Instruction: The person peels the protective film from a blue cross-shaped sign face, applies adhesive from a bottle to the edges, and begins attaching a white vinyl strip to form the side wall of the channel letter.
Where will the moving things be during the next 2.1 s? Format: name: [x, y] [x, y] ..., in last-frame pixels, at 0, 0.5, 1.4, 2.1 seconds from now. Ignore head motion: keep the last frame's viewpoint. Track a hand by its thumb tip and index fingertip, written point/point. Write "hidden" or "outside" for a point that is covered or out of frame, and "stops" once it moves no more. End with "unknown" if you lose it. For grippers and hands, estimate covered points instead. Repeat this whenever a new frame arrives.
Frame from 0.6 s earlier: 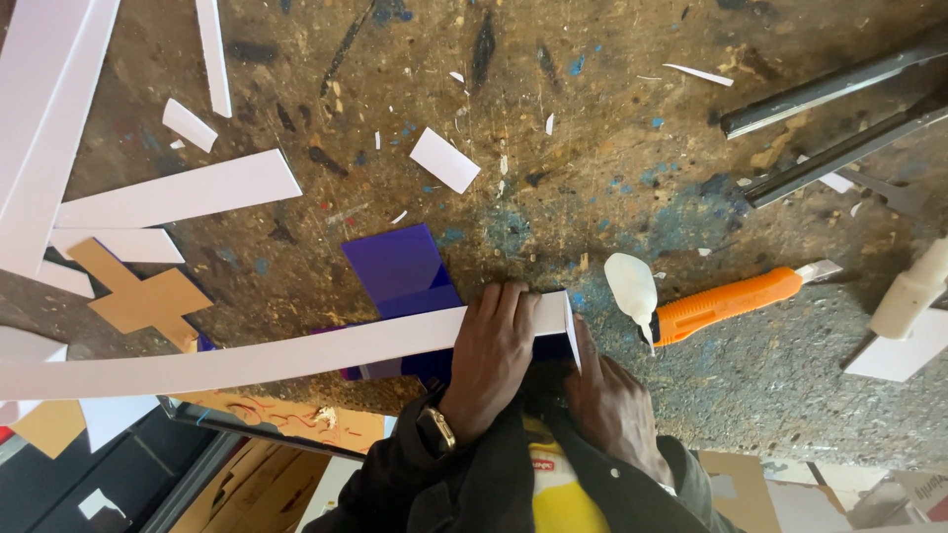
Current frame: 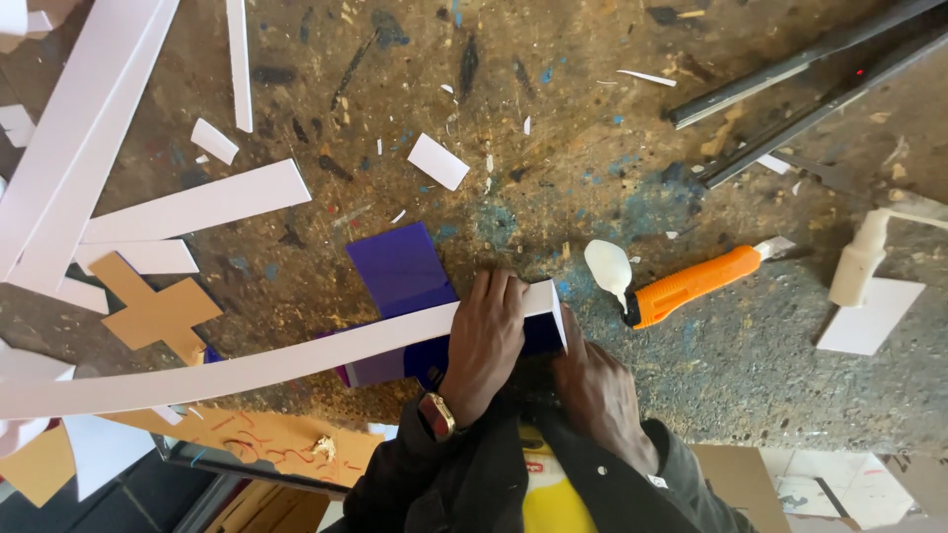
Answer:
long white vinyl strip: [284, 363] [272, 381] [273, 368] [279, 364]
left hand: [521, 291]/[518, 298] [506, 307]/[520, 301] [511, 299]/[521, 298] [527, 288]/[520, 299]

